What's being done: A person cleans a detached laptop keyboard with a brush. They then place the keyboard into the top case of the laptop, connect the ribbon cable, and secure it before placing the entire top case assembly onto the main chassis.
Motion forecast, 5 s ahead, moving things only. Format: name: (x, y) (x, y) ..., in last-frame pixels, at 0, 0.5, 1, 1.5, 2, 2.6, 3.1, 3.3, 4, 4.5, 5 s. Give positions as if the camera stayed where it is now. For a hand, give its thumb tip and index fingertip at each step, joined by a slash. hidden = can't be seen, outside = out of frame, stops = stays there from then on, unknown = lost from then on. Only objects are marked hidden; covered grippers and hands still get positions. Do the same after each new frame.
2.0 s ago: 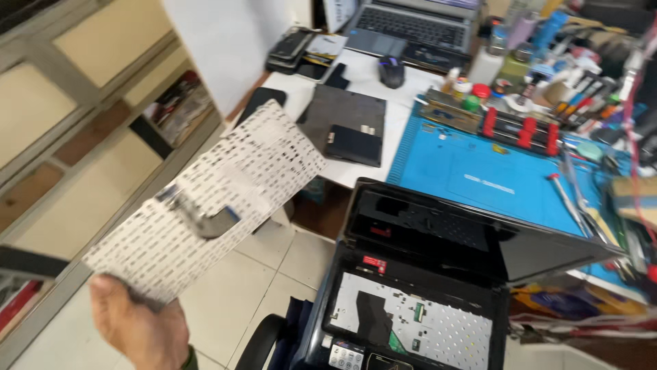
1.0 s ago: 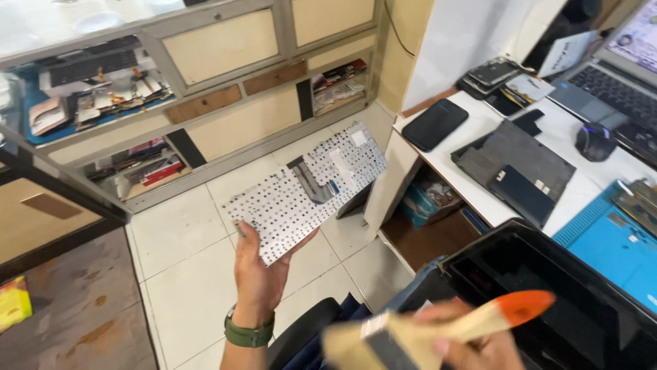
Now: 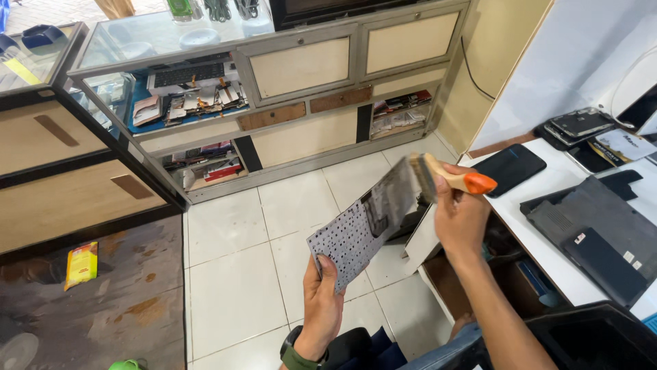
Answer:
laptop keyboard with silver back: (366, 223) (374, 225) (372, 231) (355, 223) (365, 214) (359, 214) (386, 224) (367, 228) (344, 213) (361, 227) (358, 219)
wooden paintbrush with orange tip: (447, 179) (488, 167) (501, 170) (341, 273) (369, 234) (494, 212) (510, 200) (525, 183) (445, 245) (428, 255) (388, 271)
left hand: (323, 263)/(334, 239) (321, 261)/(323, 238) (318, 255)/(320, 236) (301, 256)/(314, 239) (309, 247)/(323, 215) (312, 241)/(311, 215) (334, 254)/(333, 221) (324, 256)/(322, 224) (291, 246)/(287, 219) (307, 264)/(311, 242) (301, 267)/(300, 245)
right hand: (436, 187)/(437, 180) (478, 169)/(475, 163) (490, 174)/(488, 169) (343, 281)/(337, 262) (365, 258)/(359, 239) (484, 215)/(485, 207) (506, 198)/(505, 189) (522, 186)/(517, 177) (439, 254)/(434, 232) (432, 260)/(423, 239) (387, 281)/(378, 254)

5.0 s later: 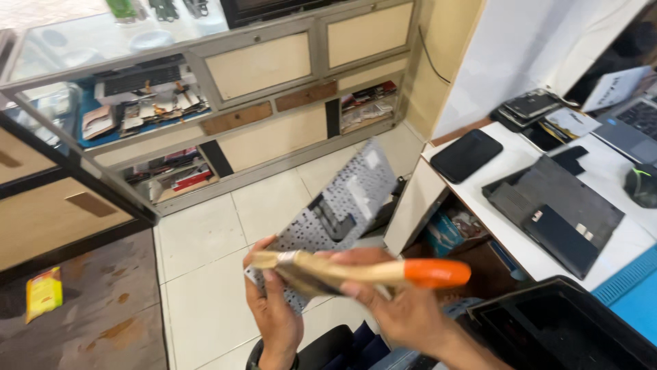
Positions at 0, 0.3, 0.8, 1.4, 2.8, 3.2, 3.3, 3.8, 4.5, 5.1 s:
laptop keyboard with silver back: (326, 220) (321, 232) (313, 215) (322, 226) (330, 223) (321, 213) (325, 209) (420, 245) (387, 262) (370, 256)
wooden paintbrush with orange tip: (354, 272) (392, 189) (344, 262) (337, 276) (467, 181) (363, 358) (425, 309) (494, 307) (526, 331) (448, 246)
left hand: (271, 275)/(270, 252) (280, 279)/(286, 247) (242, 264)/(261, 245) (261, 265)/(278, 250) (273, 254)/(276, 234) (267, 244)/(265, 230) (265, 241)/(266, 229) (339, 235)/(341, 227) (357, 255)/(406, 267) (339, 249)/(386, 266)
right hand: (353, 283)/(343, 256) (375, 208)/(374, 190) (346, 270)/(342, 257) (340, 281)/(332, 261) (456, 185)/(459, 176) (364, 347)/(350, 338) (432, 313)/(422, 304) (447, 288)/(471, 279) (528, 337)/(496, 287) (424, 241)/(421, 229)

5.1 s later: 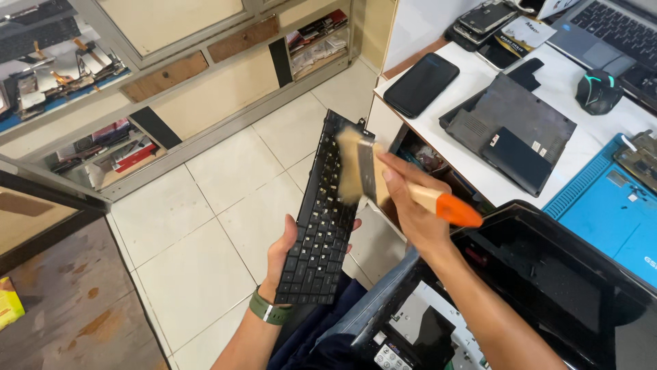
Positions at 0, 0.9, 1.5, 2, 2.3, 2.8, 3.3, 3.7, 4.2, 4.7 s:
laptop keyboard with silver back: (325, 211) (316, 201) (290, 180) (336, 213) (296, 192) (273, 216) (268, 190) (268, 190) (314, 199) (322, 192)
wooden paintbrush with orange tip: (402, 188) (397, 216) (346, 306) (435, 131) (324, 292) (409, 282) (388, 267) (381, 281) (415, 278) (388, 234)
left hand: (290, 210)/(345, 218) (263, 220)/(331, 218) (259, 207)/(311, 191) (285, 235)/(352, 222) (250, 224)/(307, 204) (267, 210)/(269, 206) (275, 212)/(264, 211) (276, 207)/(263, 199) (305, 220)/(323, 214) (344, 239)/(335, 224)
right hand: (377, 187)/(372, 174) (379, 225)/(361, 198) (321, 309)/(305, 302) (408, 116)/(394, 106) (307, 298)/(291, 281) (395, 285)/(379, 266) (360, 276)/(349, 265) (364, 287)/(350, 275) (393, 275)/(375, 267) (377, 237)/(356, 233)

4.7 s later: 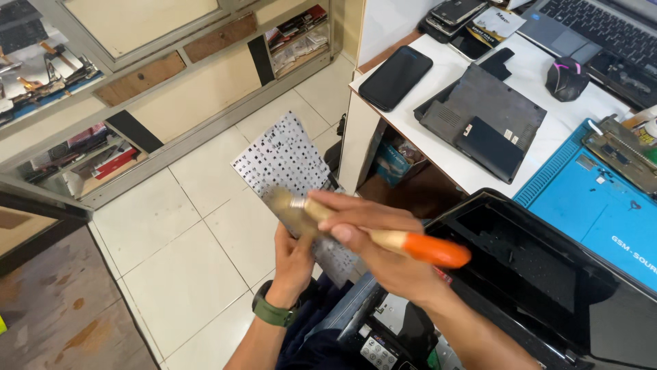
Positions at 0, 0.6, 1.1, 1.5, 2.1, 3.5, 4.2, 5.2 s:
laptop keyboard with silver back: (301, 190) (307, 168) (282, 190) (294, 182) (231, 208) (253, 222) (198, 212) (359, 178)
wooden paintbrush with orange tip: (359, 228) (352, 215) (355, 236) (386, 242) (385, 261) (383, 173) (403, 231) outside
left hand: (325, 235)/(316, 222) (329, 238)/(327, 216) (309, 236)/(310, 218) (319, 243)/(317, 250) (224, 222)/(215, 194) (299, 236)/(279, 221) (218, 216)/(188, 194) (352, 150)/(354, 128)
right hand: (348, 231)/(329, 228) (322, 225)/(308, 216) (336, 232)/(320, 222) (349, 240)/(329, 225) (385, 256)/(370, 249) (394, 152)/(374, 169) (390, 221)/(378, 222) outside

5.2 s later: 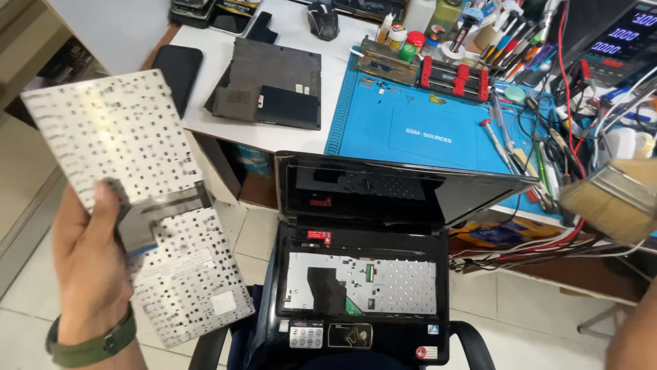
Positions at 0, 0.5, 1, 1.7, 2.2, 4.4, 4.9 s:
laptop keyboard with silver back: (149, 211) (167, 210) (177, 223) (375, 125) (339, 88) (229, 110) (229, 115)
wooden paintbrush with orange tip: (626, 195) hidden hidden (604, 164) (604, 164) (580, 145) (503, 197)
left hand: (110, 190)/(108, 164) (160, 208)/(126, 169) (145, 248)/(142, 201) (35, 303)/(19, 300) (357, 193)/(325, 131) (278, 171)/(284, 205) (284, 171)/(291, 195)

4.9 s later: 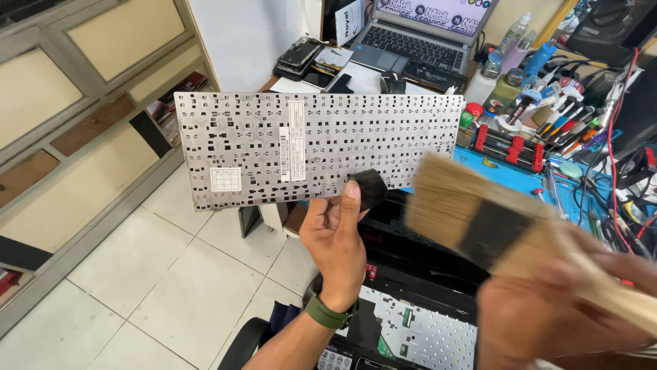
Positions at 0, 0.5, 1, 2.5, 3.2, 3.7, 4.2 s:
laptop keyboard with silver back: (318, 147) (288, 147) (285, 152) (233, 182) (221, 141) (219, 190) (277, 292)
wooden paintbrush with orange tip: (544, 252) (460, 249) (455, 134) (366, 131) (527, 263) (643, 227) (607, 245)
left hand: (351, 196)/(352, 217) (327, 192)/(332, 210) (331, 196)/(318, 233) (309, 205)/(306, 210) (230, 191)/(217, 180) (215, 232)/(210, 228) (304, 316)/(307, 311)
right hand: (569, 274)/(590, 288) (432, 248)/(469, 233) (449, 170)/(465, 120) (285, 179)/(282, 138) (604, 305)/(556, 237) (634, 211)/(622, 202) outside/(546, 319)

